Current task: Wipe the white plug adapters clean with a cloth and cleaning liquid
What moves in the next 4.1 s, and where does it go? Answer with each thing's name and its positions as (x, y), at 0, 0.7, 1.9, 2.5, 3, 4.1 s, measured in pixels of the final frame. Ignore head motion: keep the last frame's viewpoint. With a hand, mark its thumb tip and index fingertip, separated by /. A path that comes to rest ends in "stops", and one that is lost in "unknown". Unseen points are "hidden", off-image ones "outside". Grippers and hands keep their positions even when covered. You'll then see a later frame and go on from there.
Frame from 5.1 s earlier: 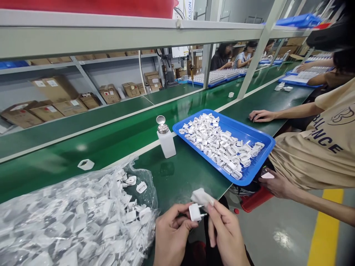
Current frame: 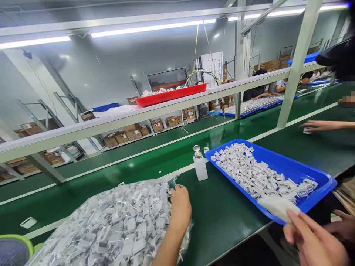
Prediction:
white cleaning cloth: (278, 207) (243, 168) (225, 161) (232, 160) stops
white liquid bottle with metal cap: (200, 167) (200, 167) (203, 158) (205, 149) (206, 147) (210, 165)
left hand: (184, 199)/(189, 195) (200, 207)/(209, 201) (207, 159)/(206, 148) (211, 152)/(219, 142) (212, 151)/(224, 141) (216, 161)/(212, 155)
right hand: (275, 202)/(278, 209) (244, 165)/(243, 166) (224, 156)/(224, 155) (235, 150)/(231, 150) (236, 150)/(232, 150) (229, 158)/(228, 156)

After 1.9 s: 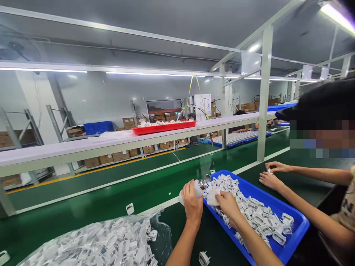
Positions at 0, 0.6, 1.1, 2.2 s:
white liquid bottle with metal cap: (191, 192) (194, 183) (194, 181) (198, 201)
left hand: (196, 192)/(195, 181) (199, 186)/(206, 176) (200, 185)/(210, 176) (205, 196)/(201, 188)
right hand: (212, 190)/(212, 189) (221, 185)/(218, 185) (221, 185)/(219, 185) (215, 194)/(215, 192)

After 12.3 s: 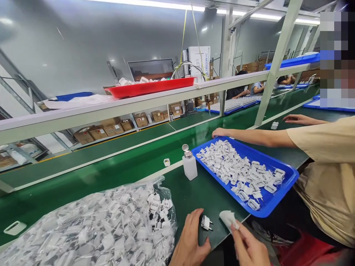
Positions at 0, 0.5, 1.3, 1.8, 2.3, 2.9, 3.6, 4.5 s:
white cleaning cloth: (229, 219) (207, 219) (207, 220) (209, 229) (211, 227) (219, 220) (226, 223) (223, 225)
left hand: (200, 240)/(204, 211) (201, 233)/(208, 221) (208, 242)/(207, 219) (213, 247)/(207, 222) (212, 250)/(211, 222) (205, 254)/(207, 217) (199, 225)/(205, 217) (193, 261)/(196, 242)
right hand: (231, 229)/(227, 220) (211, 233)/(205, 215) (211, 233)/(205, 217) (212, 246)/(205, 229) (214, 243)/(206, 226) (226, 231)/(220, 219) (233, 232)/(225, 222) (228, 234)/(222, 224)

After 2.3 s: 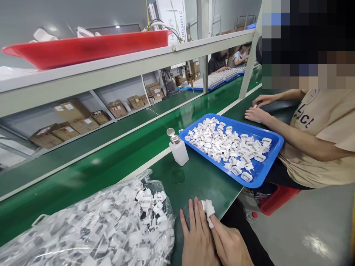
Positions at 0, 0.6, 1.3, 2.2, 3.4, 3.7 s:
white cleaning cloth: (209, 211) (216, 202) (224, 203) (220, 205) (193, 214) (198, 224)
white plug adapter: (204, 205) (203, 205) (203, 205) (207, 211) (190, 218) (191, 220)
left hand: (212, 230)/(208, 205) (206, 236)/(204, 203) (197, 212)/(202, 202) (195, 246)/(196, 228) (204, 237)/(195, 216) (209, 240)/(195, 219)
right hand: (214, 226)/(204, 211) (225, 212)/(216, 200) (232, 212)/(221, 202) (227, 214)/(219, 203) (201, 227)/(191, 214) (205, 237)/(194, 228)

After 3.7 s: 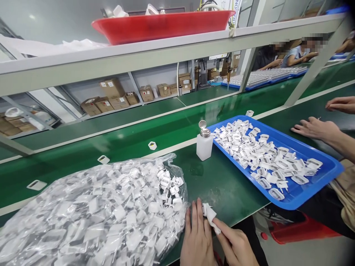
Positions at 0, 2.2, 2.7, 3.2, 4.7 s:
white cleaning cloth: (211, 216) hidden hidden (258, 214) (250, 169)
white plug adapter: hidden hidden (186, 176) (218, 194) (212, 198)
left hand: (217, 234)/(207, 211) (177, 183)/(183, 178) (182, 178)/(188, 173) (215, 190)/(219, 181) (208, 145)/(198, 135)

